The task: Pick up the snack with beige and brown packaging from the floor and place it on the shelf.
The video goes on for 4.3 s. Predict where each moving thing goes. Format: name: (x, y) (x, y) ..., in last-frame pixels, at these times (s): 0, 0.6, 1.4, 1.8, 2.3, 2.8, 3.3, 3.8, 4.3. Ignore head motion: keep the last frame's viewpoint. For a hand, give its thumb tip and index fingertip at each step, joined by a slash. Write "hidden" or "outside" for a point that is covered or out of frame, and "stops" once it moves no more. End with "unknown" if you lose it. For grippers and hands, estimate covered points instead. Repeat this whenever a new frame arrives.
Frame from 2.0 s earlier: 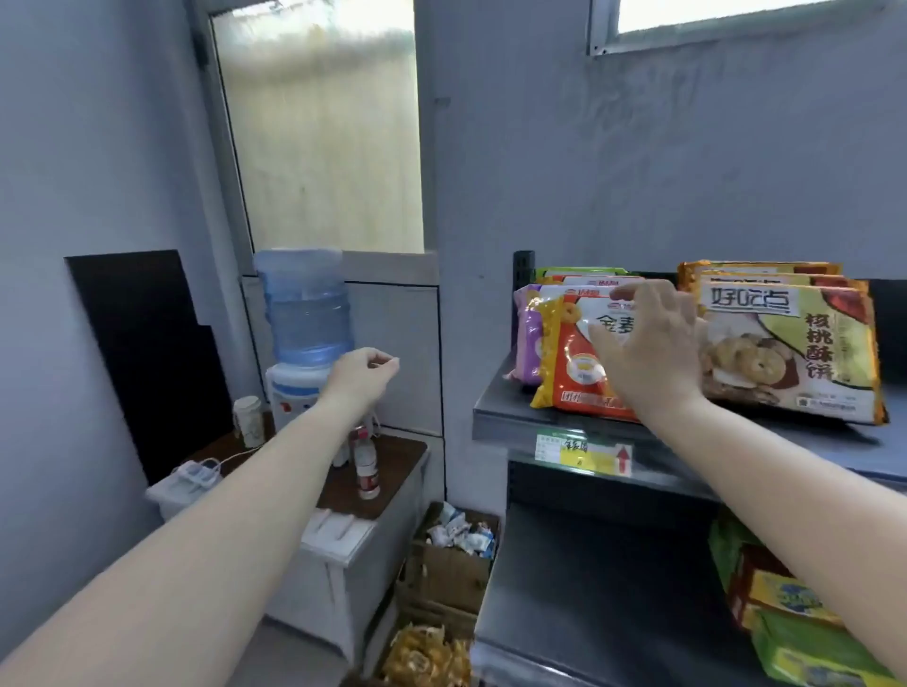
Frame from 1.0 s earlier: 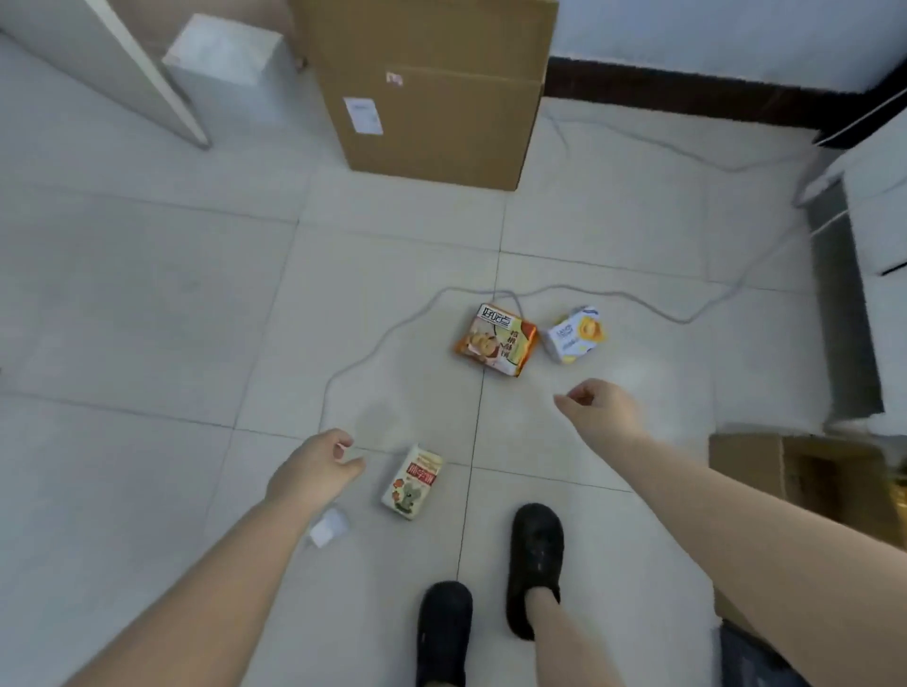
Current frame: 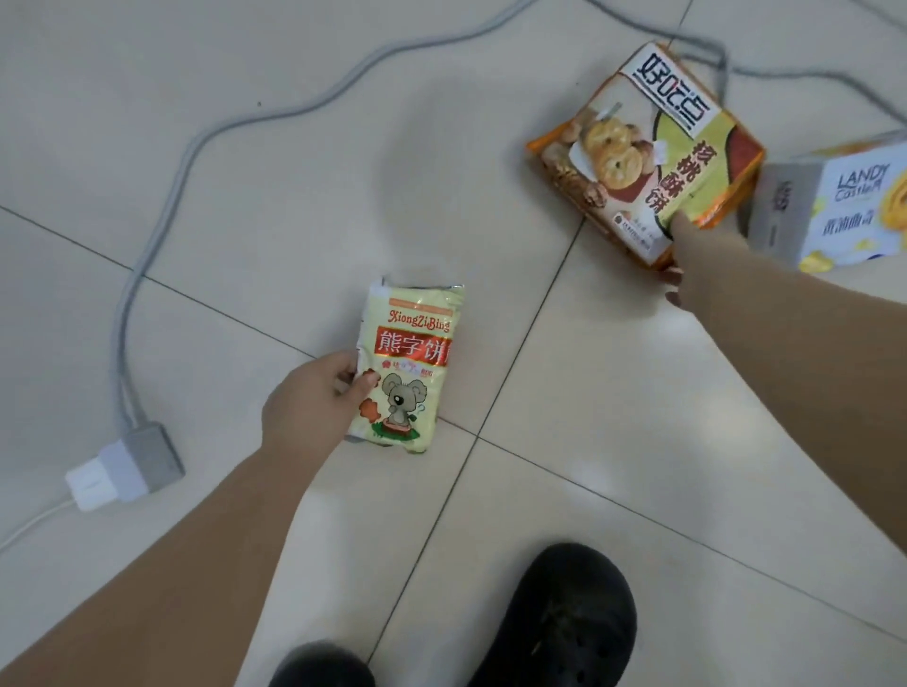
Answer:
beige and orange walnut cookie pack: (646, 156) (745, 100) hidden hidden hidden hidden hidden hidden hidden
cream koala biscuit pack: (407, 365) (493, 120) hidden hidden hidden hidden hidden hidden hidden
left hand: (369, 367)/(362, 389) (407, 133)/(361, 186) unknown
right hand: (674, 203)/(669, 226) (898, 164)/(857, 188) unknown

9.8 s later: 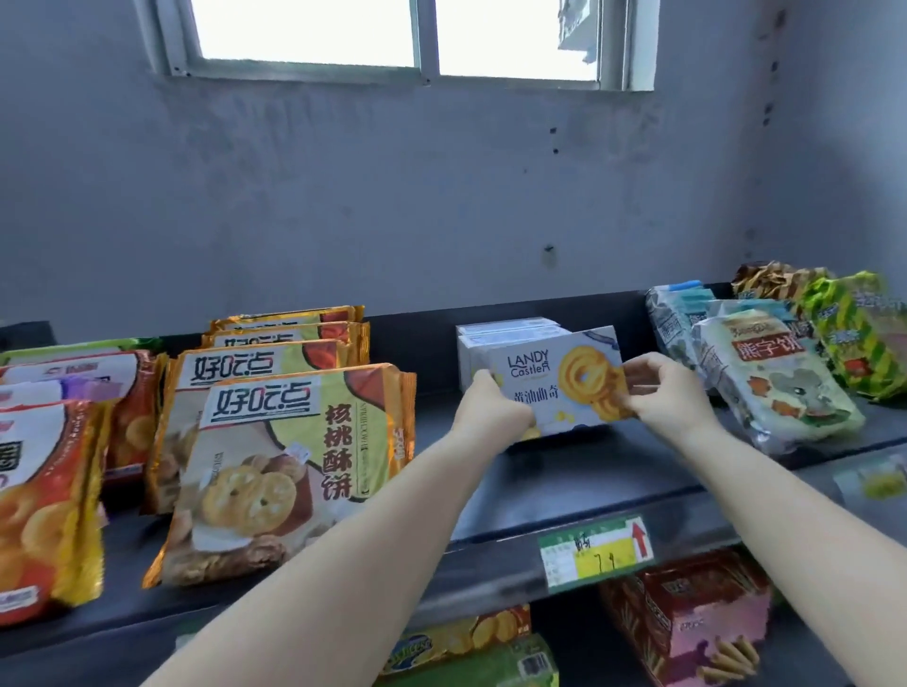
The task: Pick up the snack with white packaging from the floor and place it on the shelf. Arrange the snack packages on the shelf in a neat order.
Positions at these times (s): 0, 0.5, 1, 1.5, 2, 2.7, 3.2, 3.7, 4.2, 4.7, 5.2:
white Landy Castle cookie box: (557, 382) (530, 393) stops
red ring biscuit pack: (35, 510) (35, 510) (35, 510) (35, 510) (35, 510) (35, 510) (35, 510) (35, 510) (9, 537) outside outside
purple ring biscuit pack: (50, 392) (50, 392) (50, 392) (50, 392) (50, 392) (50, 392) outside outside (3, 392) stops
red ring biscuit pack: (120, 404) (120, 404) (120, 404) (120, 404) (109, 373) (57, 375) (32, 366) stops
left hand: (530, 422)/(518, 386) (345, 363)/(335, 313) outside outside (1, 378)/(11, 372) outside outside outside outside outside outside
right hand: (607, 401)/(612, 379) (391, 349)/(408, 318) outside (39, 337)/(65, 336) (103, 357)/(121, 352) (52, 345)/(79, 333) (32, 387)/(54, 384) (16, 377)/(44, 366) (6, 441)/(43, 445) outside (6, 333)/(37, 330)

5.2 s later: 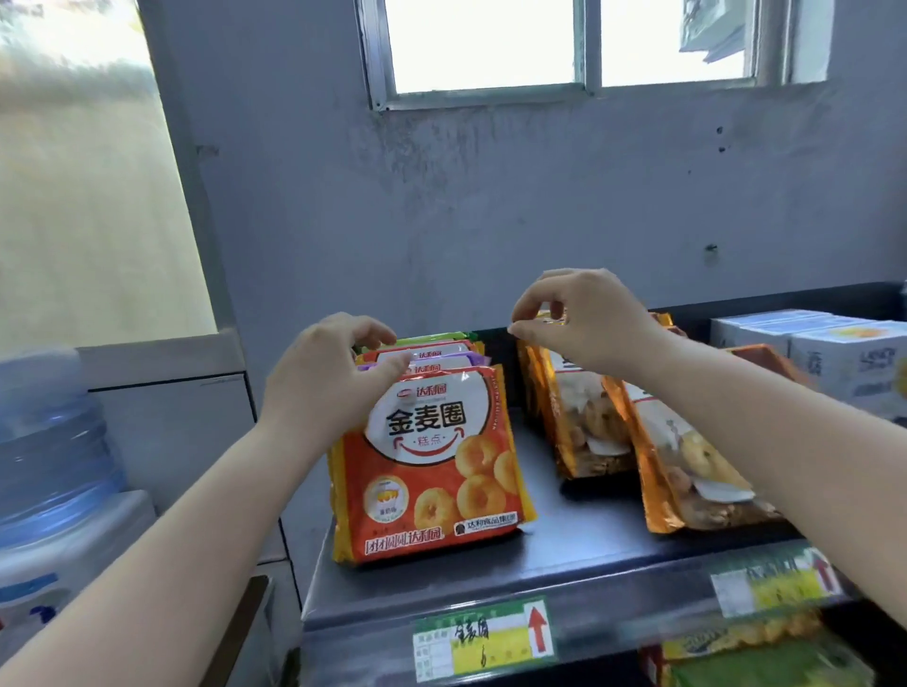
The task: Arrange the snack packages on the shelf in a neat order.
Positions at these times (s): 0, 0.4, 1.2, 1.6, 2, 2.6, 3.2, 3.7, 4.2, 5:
beige and orange walnut cookie pack: (709, 453) (709, 453) (709, 453) (699, 450) (654, 424) (645, 440) (645, 440) (622, 418) (609, 402) (450, 425)
beige and orange walnut cookie pack: (595, 418) (595, 418) (634, 359) (626, 335) stops
beige and orange walnut cookie pack: (593, 310) (593, 310) (593, 310) (593, 310) (593, 310) (578, 317) (586, 315) (590, 331) stops
left hand: (409, 348)/(397, 338) (562, 333)/(533, 323) (590, 339)/(562, 329) (646, 386)/(627, 395) (610, 343)/(582, 342) (534, 323)/(529, 330) (543, 309)/(525, 320) (647, 463)/(592, 423) (661, 474)/(619, 432) (810, 326)/(773, 320)
right hand: (506, 317)/(513, 316) (651, 301)/(650, 301) (668, 313)/(665, 304) (691, 373)/(704, 375) (668, 324)/(668, 328) (627, 299)/(625, 295) (637, 290)/(633, 290) (789, 464)/(778, 378) (760, 451)/(794, 402) outside/(898, 290)

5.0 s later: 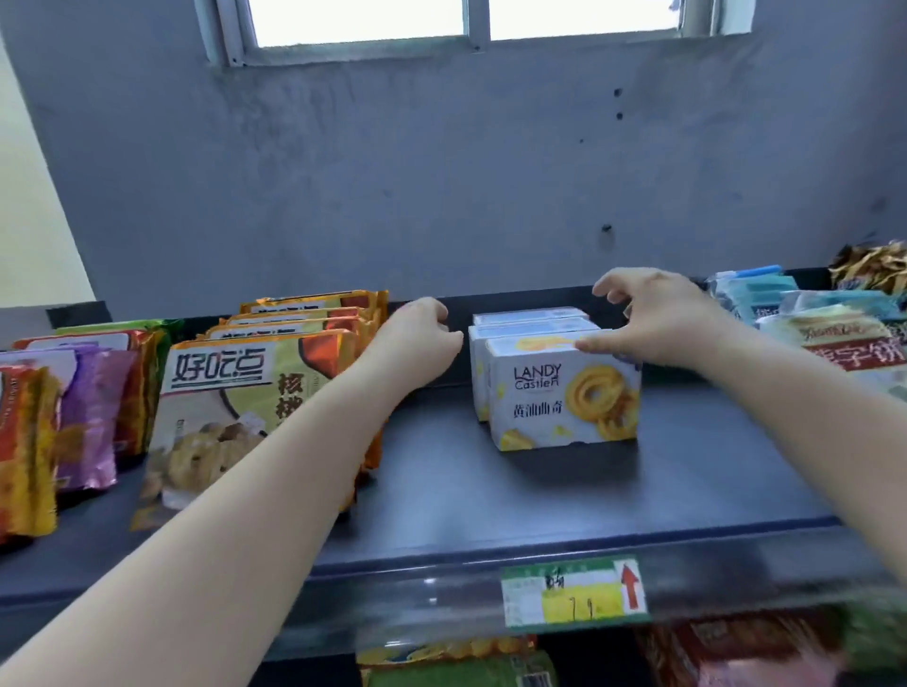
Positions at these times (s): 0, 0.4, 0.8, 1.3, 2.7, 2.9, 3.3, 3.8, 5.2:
cream koala biscuit pack: (843, 351) (843, 351) (843, 351) (843, 351) (843, 351) (843, 351) (843, 351) (843, 351) outside
white Landy Castle cookie box: (564, 392) (561, 393) (565, 394) (564, 393) (497, 388) stops
teal koala biscuit pack: (843, 303) (843, 303) (843, 303) (843, 303) (843, 303) (843, 303) (843, 303) outside (868, 345)
teal koala biscuit pack: (758, 295) (758, 295) (758, 295) (758, 295) (768, 302) (776, 296) (797, 284) stops
left hand: (460, 333)/(450, 323) (520, 343)/(509, 353) (532, 340)/(523, 342) (518, 378)/(512, 349) (748, 303)/(751, 313) (756, 302)/(746, 313) (781, 293)/(759, 308) (796, 287)/(754, 314) outside/(905, 288)
right hand: (569, 345)/(587, 294) (584, 394)/(586, 361) (582, 386)/(604, 359) (605, 372)/(613, 355) (793, 288)/(792, 286) (806, 283)/(804, 284) (845, 281)/(855, 288) (835, 283)/(833, 288) (878, 286)/(870, 279)

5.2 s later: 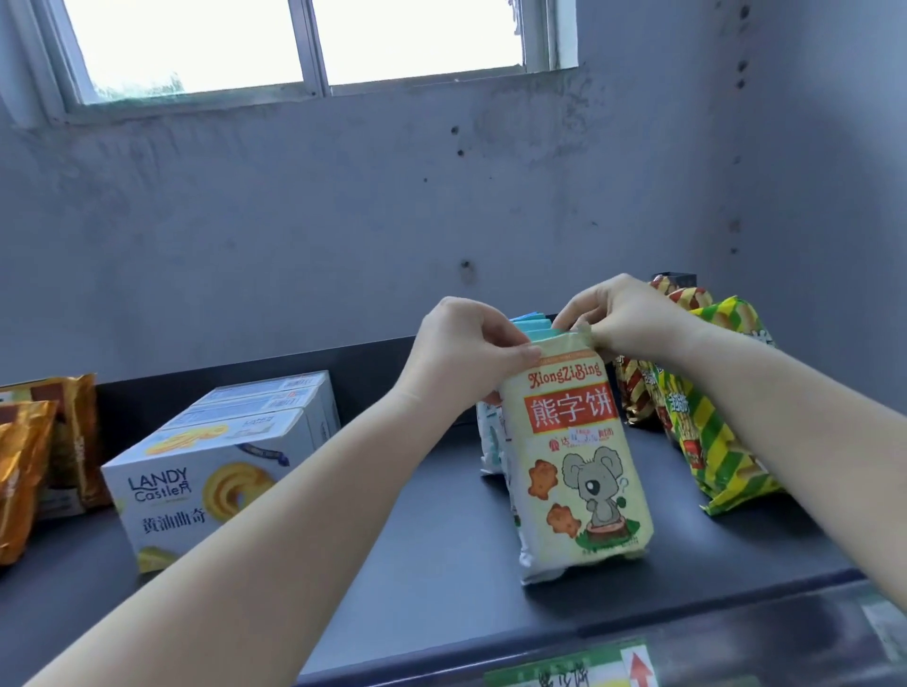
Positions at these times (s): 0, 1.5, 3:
cream koala biscuit pack: (574, 453) (528, 488) (528, 488)
red and gold striped biscuit pack: (663, 290) (629, 298) (616, 298)
left hand: (542, 349)/(531, 357) (657, 296)/(627, 307) (621, 313)/(607, 310)
right hand: (557, 344)/(551, 336) (696, 270)/(696, 275) (697, 270)/(689, 271)

